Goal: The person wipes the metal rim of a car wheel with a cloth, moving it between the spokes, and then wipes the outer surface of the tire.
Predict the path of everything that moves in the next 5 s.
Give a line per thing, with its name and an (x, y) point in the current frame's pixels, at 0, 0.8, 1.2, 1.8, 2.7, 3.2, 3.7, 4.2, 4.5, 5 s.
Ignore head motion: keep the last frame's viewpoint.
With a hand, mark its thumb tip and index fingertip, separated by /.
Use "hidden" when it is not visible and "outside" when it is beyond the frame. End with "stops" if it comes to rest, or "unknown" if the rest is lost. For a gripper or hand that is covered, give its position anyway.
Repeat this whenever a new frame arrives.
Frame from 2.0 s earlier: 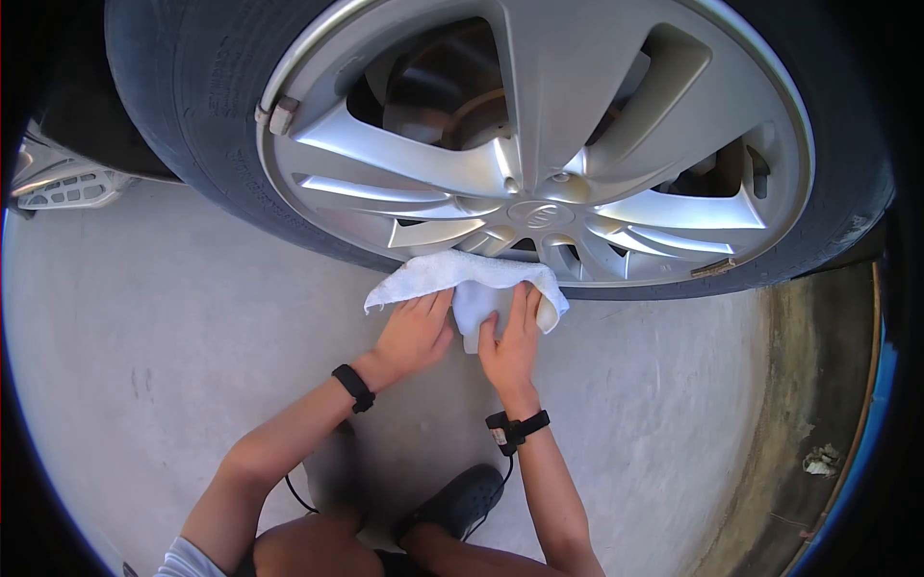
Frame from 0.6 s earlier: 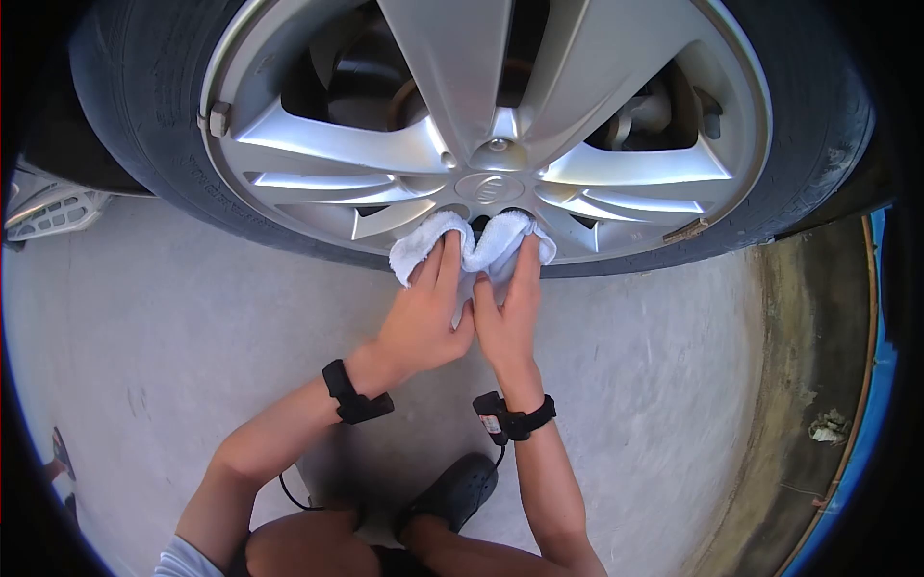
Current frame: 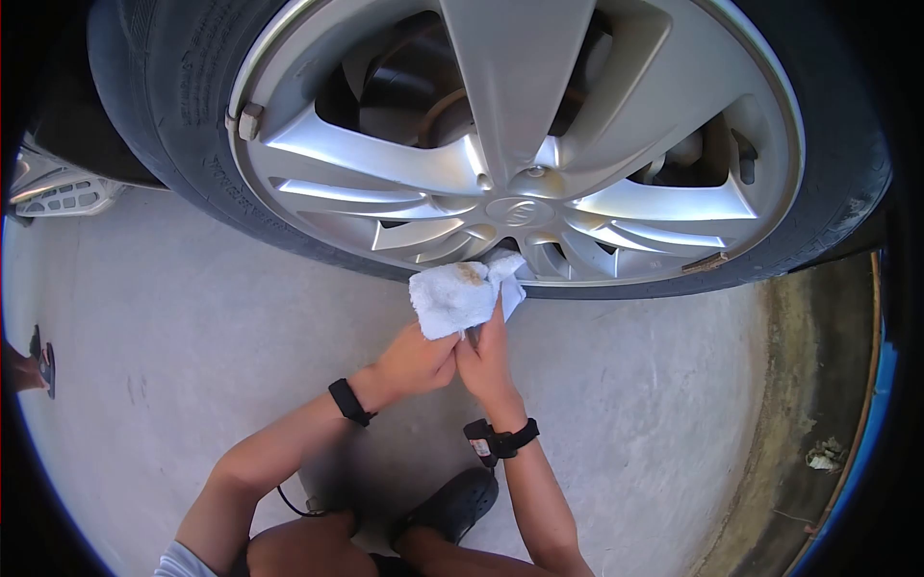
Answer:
white cloth: (465, 294) (463, 280) (468, 279) (323, 271) (232, 291) (184, 336) (181, 214) (112, 156) (147, 147) (236, 240)
left hand: (454, 348)/(470, 313) (476, 325)/(472, 282) (470, 323)/(475, 288) (352, 310)/(329, 265) (205, 324)/(191, 259) (163, 346)/(161, 305) (164, 277)/(122, 201) (138, 260)/(99, 163) (167, 256)/(124, 175) (219, 287)/(217, 262)
right hand: (461, 326)/(489, 272) (477, 308)/(493, 270) (474, 312)/(505, 276) (339, 323)/(350, 269) (253, 317)/(247, 294) (207, 378)/(204, 307) (275, 354)/(227, 262) unknown

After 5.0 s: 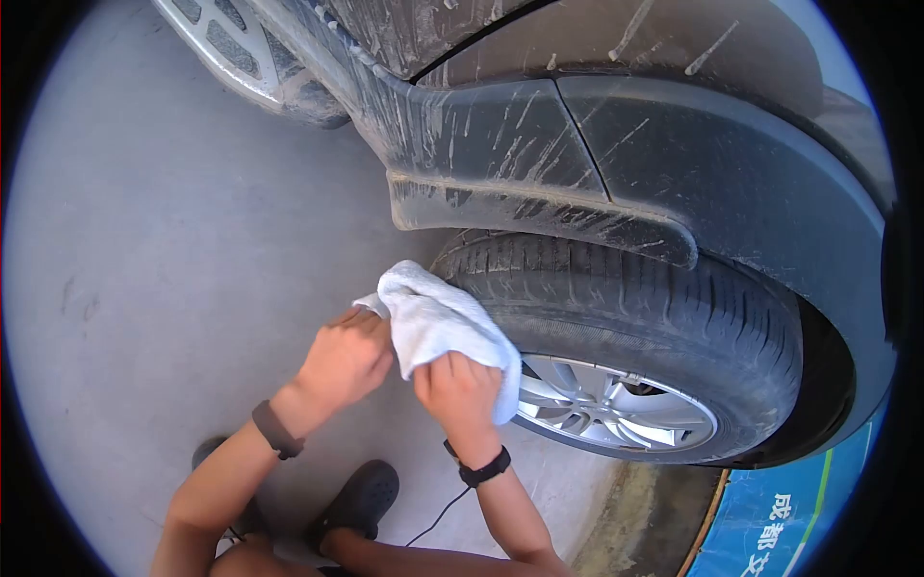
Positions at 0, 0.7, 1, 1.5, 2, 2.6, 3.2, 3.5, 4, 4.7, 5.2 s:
white cloth: (440, 329) (489, 307) (497, 310) (458, 305) (536, 319) (486, 304) (549, 318) (477, 303) (433, 296) (429, 306) (439, 311)
left hand: (380, 347)/(387, 319) (486, 316)/(463, 239) (486, 314)/(503, 251) (435, 315)/(453, 262) (546, 347)/(593, 291) (468, 343)/(475, 282) (518, 352)/(572, 277) (443, 338)/(469, 284) (443, 336)/(480, 278) (453, 322)/(486, 268) (450, 313)/(497, 274)
right hand: (427, 361)/(428, 344) (511, 403)/(581, 373) (537, 377)/(627, 354) (516, 360)/(535, 337) (626, 425)/(703, 407) (457, 336)/(481, 277) (566, 375)/(678, 343) (466, 351)/(495, 294) (436, 428)/(482, 386) (421, 431)/(456, 383) (413, 444)/(438, 389)

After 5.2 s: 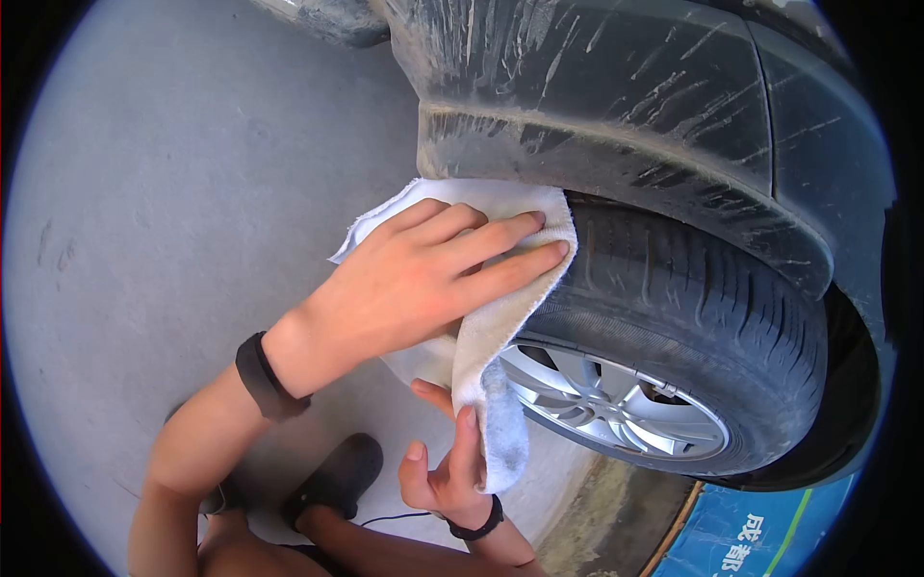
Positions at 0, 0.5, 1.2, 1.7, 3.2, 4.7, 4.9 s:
white cloth: (469, 288) (454, 278) (449, 297) (576, 366) (467, 333) (642, 370) (591, 349)
left hand: (479, 291)/(552, 251) (465, 270)/(543, 244) (445, 313)/(485, 256) (592, 428)/(658, 394) (449, 356)/(481, 323) (617, 430)/(682, 413) (542, 377)/(597, 368)
right hand: (416, 448)/(461, 393) (437, 411)/(490, 357) (488, 413)/(552, 389) (637, 485)/(724, 515) (461, 369)/(488, 353) (704, 418)/(766, 443) (614, 358)/(694, 356)

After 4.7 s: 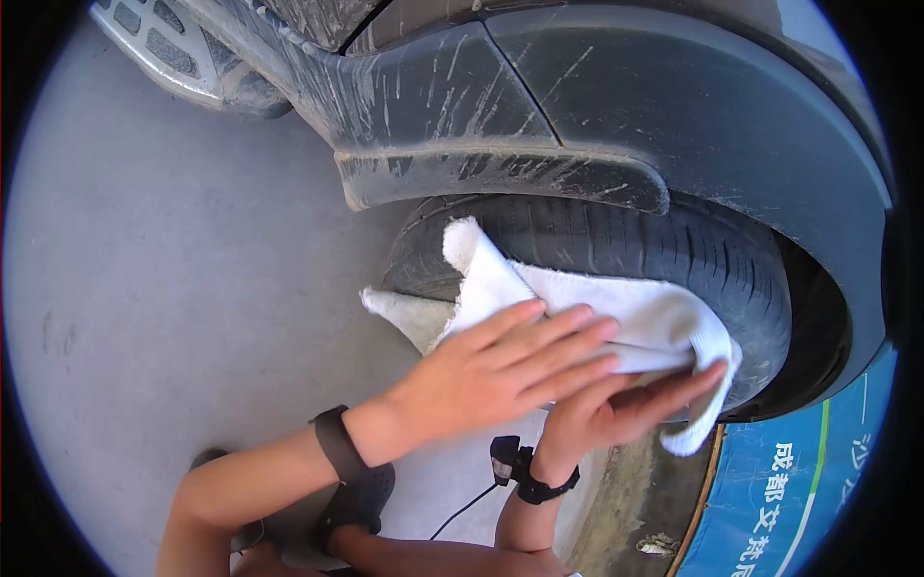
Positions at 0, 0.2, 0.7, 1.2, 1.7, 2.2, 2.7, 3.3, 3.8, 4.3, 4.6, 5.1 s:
white cloth: (563, 325) (518, 318) (456, 347) (534, 288) (406, 303) (611, 309) (416, 296) (514, 301) (413, 297) (552, 282) (463, 266) (428, 299)
left hand: (555, 381)/(609, 354) (485, 351)/(529, 332) (418, 383)/(449, 334) (485, 333)/(537, 314) (393, 359)/(401, 321) (575, 359)/(603, 331) (395, 349)/(401, 301) (484, 342)/(515, 325) (392, 340)/(403, 313) (554, 345)/(546, 346) (428, 317)/(430, 304) (421, 351)/(435, 300)
right hand: (641, 356)/(722, 367) (545, 321)/(615, 302) (503, 386)/(502, 348) (572, 338)/(628, 306) (400, 336)/(394, 295) (634, 366)/(727, 358) (399, 338)/(395, 309) (499, 336)/(559, 294) (407, 327)/(406, 290) (589, 339)/(696, 326) (464, 294)/(480, 252) (435, 363)/(454, 323)

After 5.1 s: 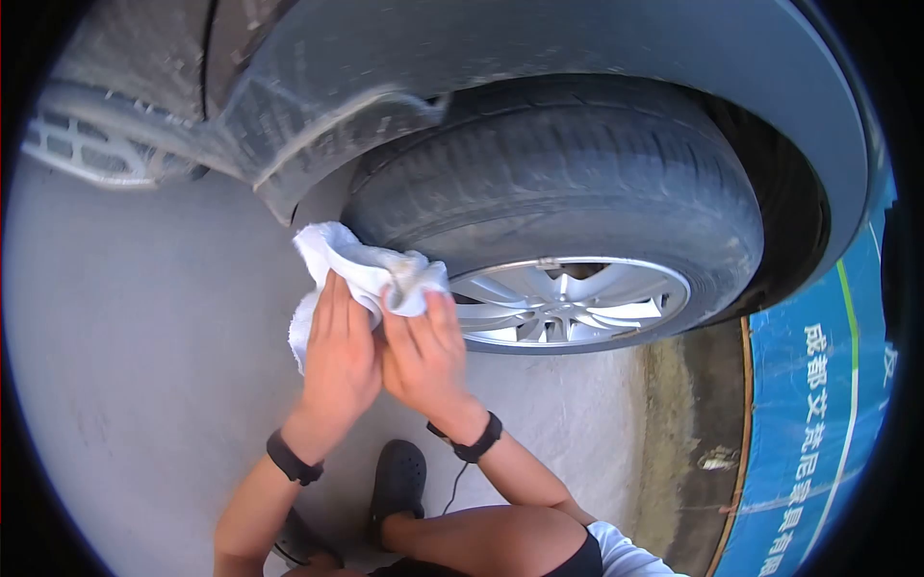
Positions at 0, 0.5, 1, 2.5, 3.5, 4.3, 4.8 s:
white cloth: (364, 281) (515, 315) (514, 305) (566, 309) (606, 285) (513, 327) (469, 325)
left hand: (376, 329)/(368, 280) (489, 376)/(509, 324) (453, 372)/(469, 323) (521, 346)/(589, 310) (558, 324)/(617, 286) (476, 342)/(523, 319) (434, 367)/(473, 325)
right hand: (390, 336)/(390, 295) (575, 359)/(603, 326) (535, 345)/(566, 300) (551, 324)/(628, 318) (614, 285)/(671, 279) (522, 331)/(560, 315) (479, 331)/(525, 316)

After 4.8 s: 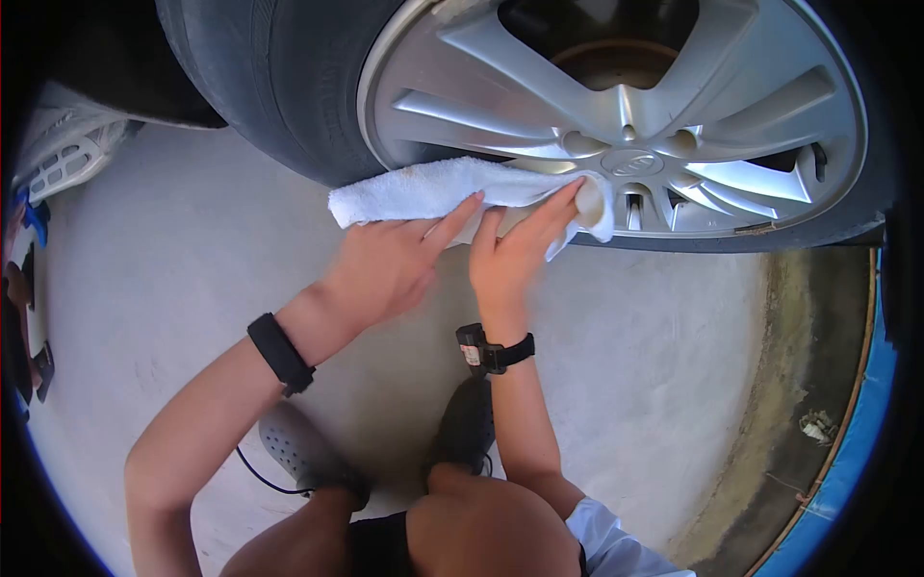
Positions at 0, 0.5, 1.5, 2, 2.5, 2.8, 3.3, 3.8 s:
white cloth: (474, 196) (473, 225) (484, 230) (473, 202) (506, 185) (498, 186) (480, 198) (480, 199)
left hand: (420, 265)/(470, 194) (459, 280)/(488, 206) (406, 291)/(460, 238) (426, 243)/(475, 181) (469, 219)/(516, 150) (444, 235)/(497, 172) unknown
right hand: (502, 207)/(577, 179) (480, 238)/(540, 210) (488, 242)/(546, 210) (485, 235)/(536, 197) (522, 209)/(583, 172) (520, 219)/(578, 175) (501, 214)/(579, 176) (497, 219)/(575, 183)

